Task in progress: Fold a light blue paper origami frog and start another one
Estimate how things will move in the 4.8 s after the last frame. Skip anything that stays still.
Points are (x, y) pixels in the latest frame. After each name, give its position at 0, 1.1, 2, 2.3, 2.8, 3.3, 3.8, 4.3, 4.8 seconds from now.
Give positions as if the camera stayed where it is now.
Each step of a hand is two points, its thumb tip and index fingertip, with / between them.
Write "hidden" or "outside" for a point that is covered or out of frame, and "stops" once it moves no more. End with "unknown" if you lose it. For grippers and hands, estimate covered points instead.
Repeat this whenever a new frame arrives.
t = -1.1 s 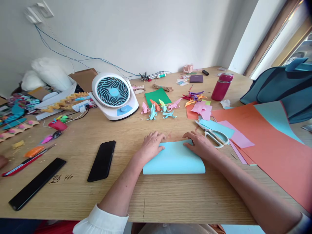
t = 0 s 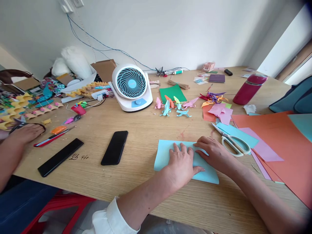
left hand: (204, 170)/(189, 150) (201, 170)/(192, 149) (204, 169)/(189, 147) (204, 169)/(188, 147) (204, 170)/(187, 147) (204, 170)/(186, 146) (188, 159)/(186, 150) (177, 150)/(183, 152) (179, 153)/(185, 152)
right hand: (198, 150)/(193, 147) (215, 146)/(209, 148) (211, 147)/(205, 145) (211, 147)/(205, 145) (210, 148)/(205, 146) (205, 146)/(199, 141) (195, 154)/(185, 147) (188, 163)/(183, 156) (180, 181)/(177, 173)

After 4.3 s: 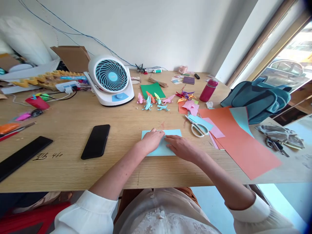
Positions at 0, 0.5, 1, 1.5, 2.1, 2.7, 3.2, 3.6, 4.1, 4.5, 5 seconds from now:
left hand: (158, 137)/(164, 138) (160, 139)/(165, 138) (165, 144)/(165, 138) (169, 145)/(166, 135) (168, 146)/(166, 135) (166, 148)/(166, 136) (162, 159)/(167, 136) (162, 161)/(168, 137) (163, 161)/(168, 137) (162, 162)/(168, 136) (160, 161)/(168, 136)
right hand: (167, 145)/(163, 141) (162, 159)/(159, 154) (163, 168)/(158, 156) (167, 171)/(161, 163) (173, 165)/(168, 157) (169, 166)/(166, 158) (167, 167)/(165, 159) (164, 168)/(163, 157) (165, 169)/(164, 158) (171, 169)/(169, 158) (189, 169)/(189, 158)

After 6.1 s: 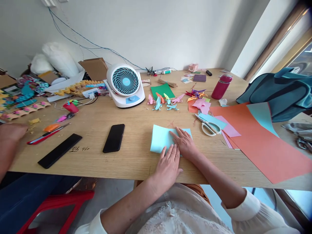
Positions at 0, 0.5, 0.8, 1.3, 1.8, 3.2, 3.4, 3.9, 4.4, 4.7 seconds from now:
light blue paper sheet: (170, 140) (169, 141) (170, 142) (170, 142) (170, 142) (174, 143) (174, 143) (172, 133) (177, 132) (174, 130)
left hand: (181, 167)/(180, 148) (186, 177)/(178, 153) (182, 179)/(174, 153) (172, 177)/(164, 152) (162, 173)/(153, 153) (164, 133)/(163, 127) (162, 131)/(161, 123) (157, 127)/(157, 126) (162, 131)/(161, 131) (159, 128)/(159, 128)
right hand: (175, 139)/(171, 132) (172, 140)/(170, 133) (173, 140)/(170, 133) (172, 140)/(170, 133) (172, 140)/(170, 133) (184, 132)/(187, 127) (184, 132)/(186, 124) (189, 124)/(190, 119) (193, 122)/(194, 119) (193, 122)/(191, 119)

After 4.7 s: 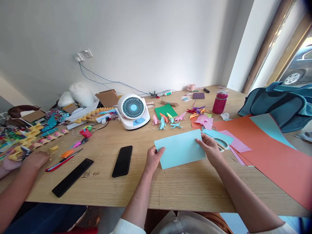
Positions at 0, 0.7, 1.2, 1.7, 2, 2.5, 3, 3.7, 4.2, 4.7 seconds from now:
light blue paper sheet: (180, 149) (178, 147) (179, 167) (172, 157) (172, 154) (170, 156) (167, 153) (166, 153) (160, 147) (150, 144)
white-handled scissors: (218, 142) (218, 142) (218, 142) (218, 142) (218, 142) (218, 142) (211, 140) (210, 141) (200, 141) (195, 164)
left hand: (165, 148)/(165, 148) (163, 148)/(163, 148) (168, 157)/(170, 158) (166, 151)/(166, 150) (165, 150)/(165, 147) (167, 152)/(166, 149) (163, 150)/(162, 148) (162, 149)/(161, 147) (154, 145)/(153, 142) (146, 143)/(147, 142)
right hand: (197, 139)/(195, 137) (195, 142)/(195, 143) (192, 150)/(192, 150) (186, 153)/(184, 155) (184, 153)/(187, 158) (189, 143)/(187, 148) (214, 139)/(216, 138) (212, 142)/(216, 142) (197, 144)/(194, 149) (194, 158)/(190, 175)

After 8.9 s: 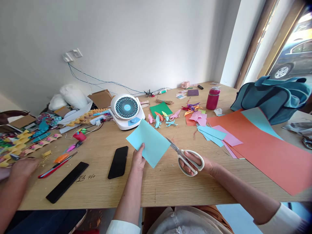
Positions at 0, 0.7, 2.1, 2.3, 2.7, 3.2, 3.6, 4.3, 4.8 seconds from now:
light blue paper sheet: (148, 143) (148, 142) (153, 143) (153, 143) (153, 142) (153, 143) (154, 144) stops
left hand: (144, 143)/(144, 141) (145, 143)/(144, 141) (149, 143)/(149, 142) (149, 143)/(148, 141) (150, 143)/(149, 141) (150, 144)/(149, 142) (151, 144)/(150, 142) stops

